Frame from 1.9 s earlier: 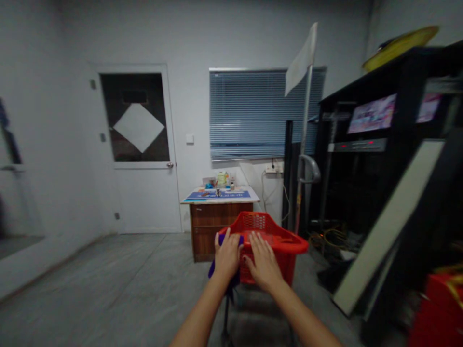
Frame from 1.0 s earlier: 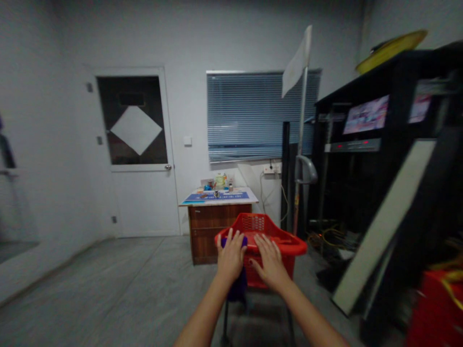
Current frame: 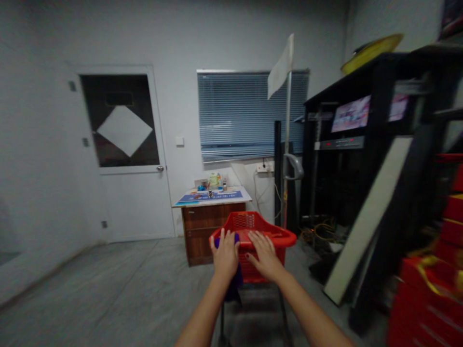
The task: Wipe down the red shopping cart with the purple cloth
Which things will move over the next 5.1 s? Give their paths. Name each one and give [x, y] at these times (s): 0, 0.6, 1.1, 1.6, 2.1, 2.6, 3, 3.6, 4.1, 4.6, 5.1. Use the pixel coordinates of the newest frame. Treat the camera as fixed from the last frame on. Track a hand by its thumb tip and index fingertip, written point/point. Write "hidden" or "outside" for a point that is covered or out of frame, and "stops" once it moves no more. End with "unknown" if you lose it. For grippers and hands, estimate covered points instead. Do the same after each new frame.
red shopping cart: [252, 244] [250, 244] [248, 245] [248, 245] [246, 245] [246, 244] [247, 244] [245, 245] stops
left hand: [237, 242]/[237, 233] [242, 245]/[243, 232] [251, 248]/[251, 233] [251, 246]/[252, 235] [248, 243]/[247, 234] [243, 242]/[242, 234] [249, 243]/[247, 235] [246, 244]/[244, 234] stops
right hand: [246, 254]/[248, 235] [255, 251]/[258, 233] [253, 251]/[256, 233] [252, 252]/[255, 234] [250, 252]/[253, 234] [250, 253]/[253, 234] [255, 252]/[257, 233] [254, 255]/[258, 234] [253, 256]/[258, 234] [253, 255]/[256, 234] [256, 251]/[254, 237]

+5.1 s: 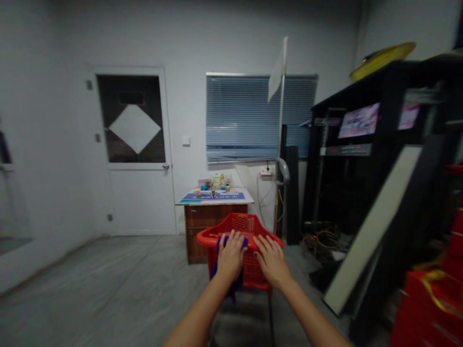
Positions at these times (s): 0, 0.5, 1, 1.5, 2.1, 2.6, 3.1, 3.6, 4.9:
red shopping cart: [242, 248] [240, 248] [239, 252] [240, 253] [235, 256] [236, 255] [234, 254] [230, 254] [226, 256]
left hand: [244, 247]/[245, 237] [243, 234]/[244, 227] [244, 248]/[245, 235] [243, 245]/[246, 234] [243, 248]/[247, 235] [244, 250]/[251, 237] [245, 249]/[248, 236] [239, 249]/[243, 237] [235, 249]/[238, 236]
right hand: [254, 253]/[254, 239] [248, 255]/[249, 239] [248, 255]/[251, 239] [250, 257]/[253, 239] [246, 254]/[251, 239] [247, 252]/[251, 237] [248, 253]/[251, 238] [247, 255]/[250, 238] [244, 257]/[249, 239]

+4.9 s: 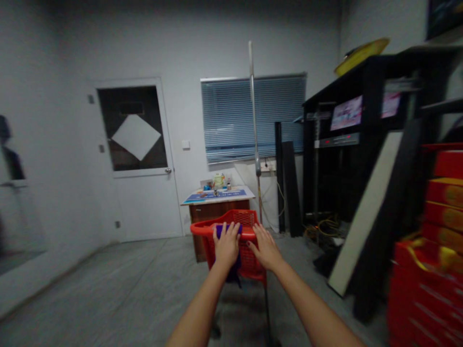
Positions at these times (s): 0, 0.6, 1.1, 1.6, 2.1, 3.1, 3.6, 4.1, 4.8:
purple cloth: [229, 251] [227, 246] [233, 252] [225, 251] [224, 252] [224, 253] [219, 253] [218, 254] [223, 257]
left hand: [239, 235]/[241, 225] [239, 236]/[241, 225] [242, 239]/[246, 226] [236, 236]/[238, 225] [233, 237]/[236, 226] [228, 237]/[233, 226] [225, 235]/[229, 225] [225, 234]/[227, 224] [229, 241]/[234, 229]
right hand: [248, 242]/[252, 227] [246, 240]/[251, 226] [246, 240]/[250, 227] [251, 237]/[251, 229] [241, 242]/[245, 229] [232, 244]/[238, 227] stops

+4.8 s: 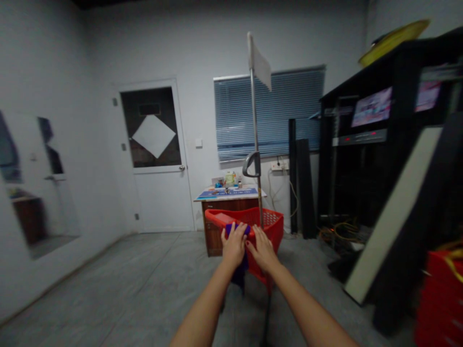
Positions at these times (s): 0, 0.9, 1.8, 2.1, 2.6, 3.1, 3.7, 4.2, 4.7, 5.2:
red shopping cart: [250, 241] [256, 243] [256, 242] [257, 240] [259, 243] [262, 246] stops
purple cloth: [237, 253] [228, 254] [229, 254] [229, 252] [220, 249] [219, 249] [218, 243] [217, 244] stops
left hand: [243, 238]/[248, 226] [232, 234]/[237, 225] [234, 238]/[238, 228] [233, 238]/[237, 228] [224, 237]/[228, 227] [227, 240]/[231, 229] [226, 239]/[231, 228] [226, 238]/[229, 227] [227, 242]/[230, 227] [225, 246]/[232, 230]
right hand: [248, 242]/[252, 227] [240, 247]/[245, 230] [247, 246]/[249, 229] [251, 236]/[254, 228] [242, 243]/[245, 232] [239, 244]/[243, 232] stops

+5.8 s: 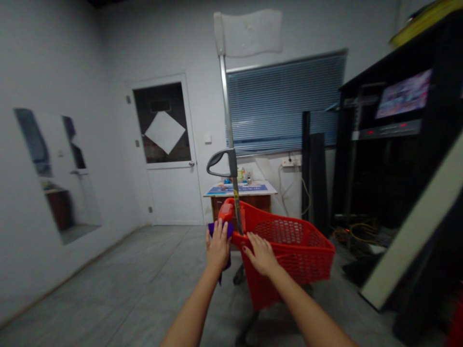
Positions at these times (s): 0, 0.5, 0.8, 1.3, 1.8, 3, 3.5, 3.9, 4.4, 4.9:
red shopping cart: [275, 250] [278, 251] [277, 252] [275, 252] [273, 253] [268, 253] stops
purple cloth: [220, 242] [222, 244] [232, 245] [232, 248] [235, 251] [228, 250] stops
left hand: [226, 239]/[228, 223] [223, 246]/[229, 230] [233, 249]/[243, 235] [243, 247]/[250, 234] [244, 248]/[250, 236] [237, 246]/[241, 235] [236, 247]/[241, 235] [235, 246]/[240, 235] [236, 247]/[241, 237] [239, 249]/[244, 238]
right hand: [245, 245]/[247, 233] [242, 249]/[245, 235] [251, 248]/[253, 236] [251, 249]/[256, 237] [256, 250]/[259, 239] [254, 255]/[255, 242] [249, 257]/[254, 243] stops

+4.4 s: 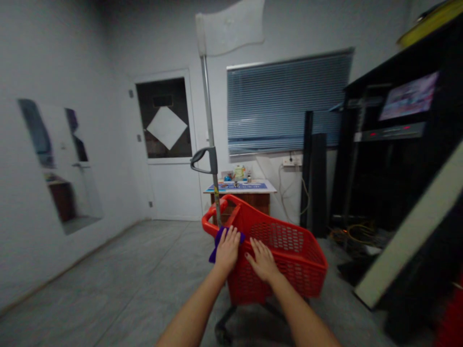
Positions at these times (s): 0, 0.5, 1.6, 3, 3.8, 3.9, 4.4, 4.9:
right hand: [247, 253]/[251, 239] [247, 254]/[251, 239] [246, 255]/[251, 240] [247, 255]/[253, 242] [258, 255]/[260, 245] [259, 257]/[261, 246] [256, 259]/[260, 246] [252, 260]/[258, 246]

